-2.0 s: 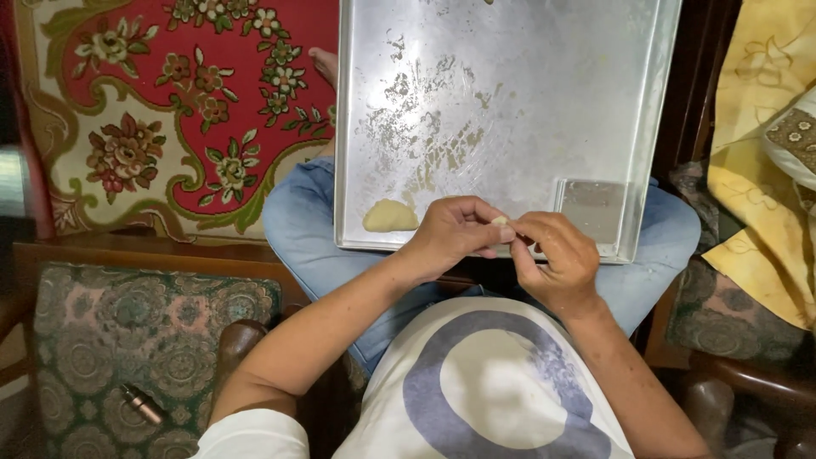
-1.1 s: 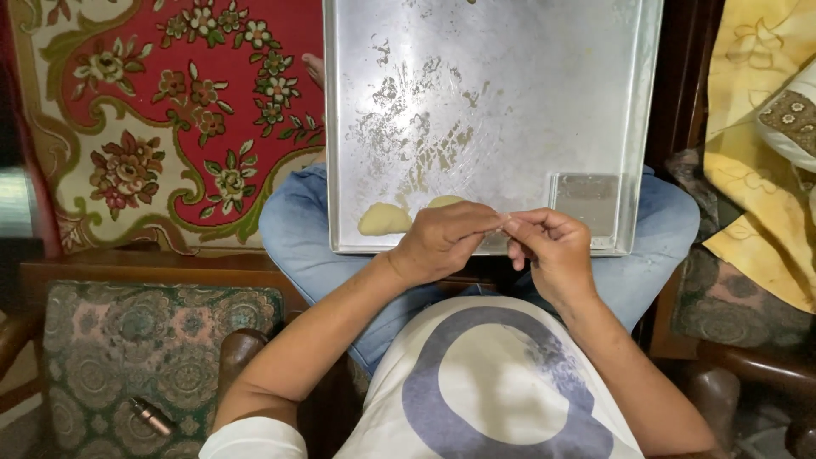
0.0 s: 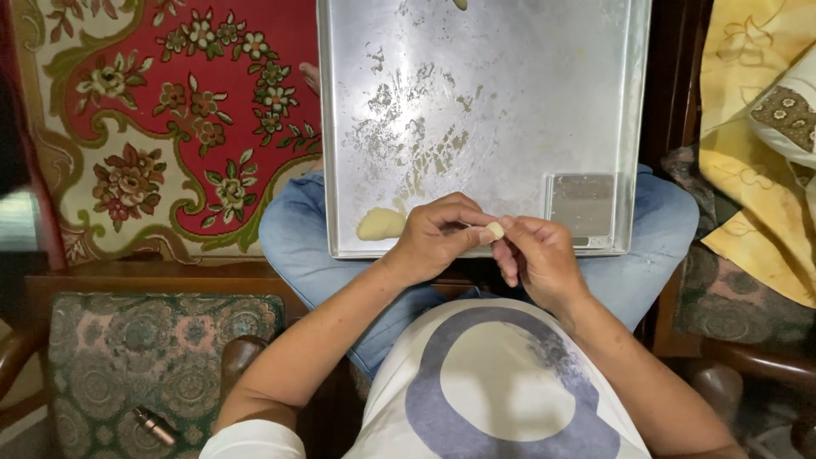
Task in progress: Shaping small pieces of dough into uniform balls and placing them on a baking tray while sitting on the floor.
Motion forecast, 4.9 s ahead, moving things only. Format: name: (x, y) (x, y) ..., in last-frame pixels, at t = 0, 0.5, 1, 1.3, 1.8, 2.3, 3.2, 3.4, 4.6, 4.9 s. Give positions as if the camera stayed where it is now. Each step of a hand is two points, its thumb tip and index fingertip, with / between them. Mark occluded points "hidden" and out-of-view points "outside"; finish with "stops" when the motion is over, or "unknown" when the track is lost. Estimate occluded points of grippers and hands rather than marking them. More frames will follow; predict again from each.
small piece of pale dough: (495, 231) (496, 223) (489, 229) (492, 233) (499, 239) (492, 223) (493, 238) (492, 230) (498, 229) (498, 247)
left hand: (490, 236)/(492, 217) (484, 224)/(487, 218) (481, 228)/(493, 206) (484, 236)/(489, 221) (485, 236)/(489, 224) (485, 228)/(488, 207) (484, 236)/(494, 221) (484, 230)/(491, 224) (488, 229)/(491, 230) (488, 243)/(495, 243)
right hand: (507, 216)/(501, 238) (503, 227)/(504, 216) (496, 227)/(490, 217) (498, 229)/(495, 215) (505, 239)/(509, 228) (499, 229)/(491, 219) (494, 239)/(495, 226) (497, 229)/(489, 212) (493, 235)/(500, 219) (502, 241)/(493, 235)

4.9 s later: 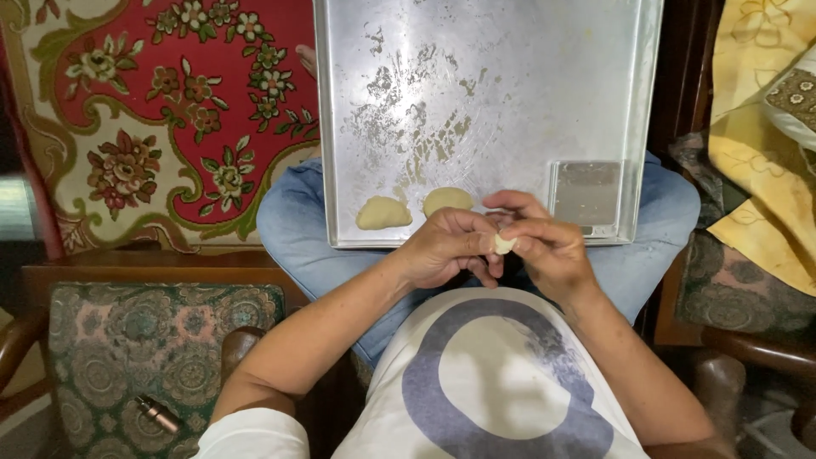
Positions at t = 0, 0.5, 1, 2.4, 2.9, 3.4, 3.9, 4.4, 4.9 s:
small piece of pale dough: (504, 244) (502, 228) (500, 227) (496, 235) (511, 225) (504, 225) stops
left hand: (493, 239)/(500, 239) (491, 229)/(496, 222) (492, 229)/(493, 218) (490, 242)/(486, 242) (491, 228)/(493, 234) (493, 230)/(493, 218) (495, 232)/(493, 220) (493, 227)/(494, 211) (490, 223)/(494, 217)
right hand: (508, 238)/(498, 231) (503, 235)/(505, 218) (510, 222)/(504, 223) (500, 244)/(500, 219) (507, 239)/(514, 218) (508, 228)/(508, 220) (504, 224)/(503, 213) stops

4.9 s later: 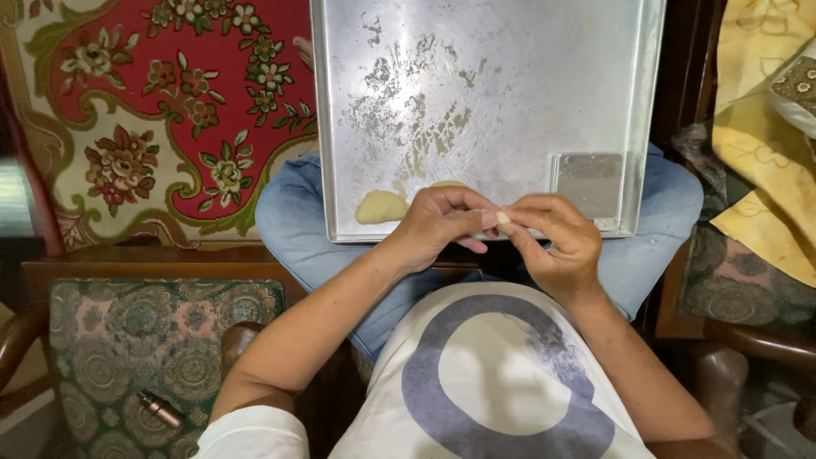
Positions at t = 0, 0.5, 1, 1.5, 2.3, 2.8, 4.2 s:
small piece of pale dough: (502, 218) (498, 222) (503, 227) (500, 231) (498, 236) (498, 238) (504, 226)
left hand: (491, 218)/(495, 212) (493, 225)/(498, 219) (499, 229)/(508, 225) (500, 236)/(510, 235) (499, 247)/(506, 238) (501, 247)/(509, 240) (496, 227)/(501, 217)
right hand: (503, 221)/(505, 212) (495, 225)/(497, 208) (493, 225)/(498, 214) (494, 230)/(499, 221) (493, 234)/(496, 229) (492, 236)/(495, 229) (503, 226)/(508, 216)

